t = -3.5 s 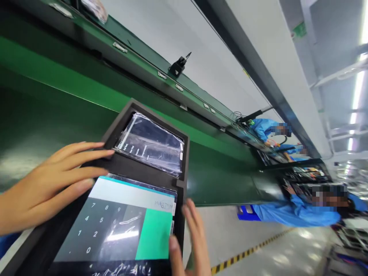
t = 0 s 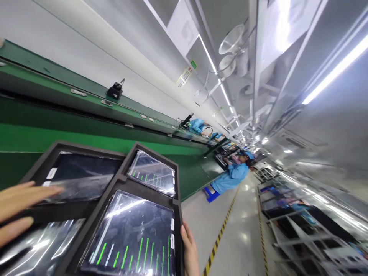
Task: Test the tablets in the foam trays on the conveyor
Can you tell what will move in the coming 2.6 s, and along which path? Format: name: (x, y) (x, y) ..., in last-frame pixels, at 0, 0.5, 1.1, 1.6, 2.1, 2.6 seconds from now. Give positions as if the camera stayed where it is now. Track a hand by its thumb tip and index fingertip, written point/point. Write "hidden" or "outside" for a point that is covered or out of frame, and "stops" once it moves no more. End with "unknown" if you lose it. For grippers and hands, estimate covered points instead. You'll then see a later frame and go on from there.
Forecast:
black foam tray with two tablets: (142, 198) (148, 164) (153, 139) stops
black foam tray with two tablets: hidden hidden (80, 209) (72, 218) (73, 212) (65, 211)

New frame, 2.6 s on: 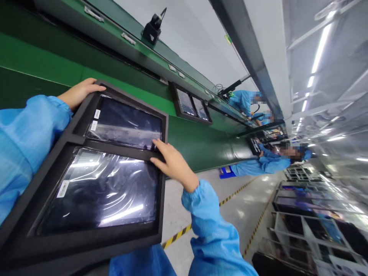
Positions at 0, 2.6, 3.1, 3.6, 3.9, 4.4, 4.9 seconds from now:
black foam tray with two tablets: (112, 150) (107, 138) (106, 139) (109, 139) (109, 137) stops
right hand: (152, 162)/(151, 143) (126, 96)/(122, 102) (149, 88)/(140, 95) stops

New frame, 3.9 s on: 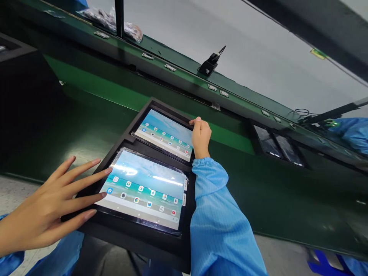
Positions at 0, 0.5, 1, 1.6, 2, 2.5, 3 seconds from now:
left hand: (88, 208)/(111, 197) (96, 209)/(119, 196) (124, 184)/(135, 177) (118, 172)/(130, 152) (141, 204)/(161, 190) (144, 131)/(148, 131) (151, 121)/(156, 119)

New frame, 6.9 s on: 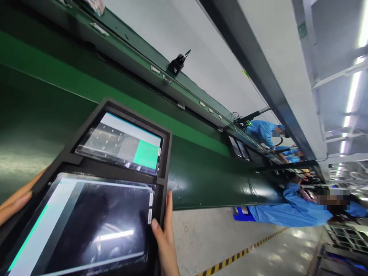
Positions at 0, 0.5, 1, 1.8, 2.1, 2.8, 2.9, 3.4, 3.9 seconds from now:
black foam tray with two tablets: (109, 175) (109, 183) (112, 183) (111, 184) (116, 182) stops
right hand: (157, 218)/(170, 194) (156, 157)/(174, 141) (156, 157)/(175, 141) (154, 160)/(173, 141) (155, 159)/(173, 141) (142, 202)/(144, 181) (116, 238)/(116, 216) outside/(46, 275) outside/(52, 258)

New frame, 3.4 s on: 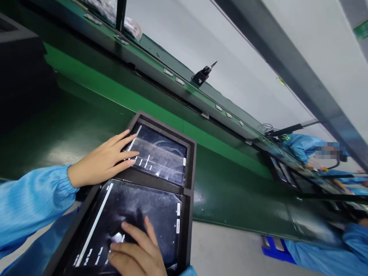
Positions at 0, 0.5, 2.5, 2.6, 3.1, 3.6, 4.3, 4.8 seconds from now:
black foam tray with two tablets: (148, 182) (148, 182) (224, 137) stops
black foam tray with two tablets: hidden hidden (146, 181) (145, 180) (143, 185) (141, 186) (142, 185) (138, 182)
left hand: (132, 161)/(139, 153) (129, 157)/(134, 146) (145, 140)/(145, 136) (145, 141)/(144, 137) (146, 133)/(146, 132) (142, 131)/(145, 128) (142, 132)/(144, 131) (142, 130)/(144, 127)
right hand: (106, 269)/(104, 251) outside/(107, 238) (226, 143)/(228, 143) unknown

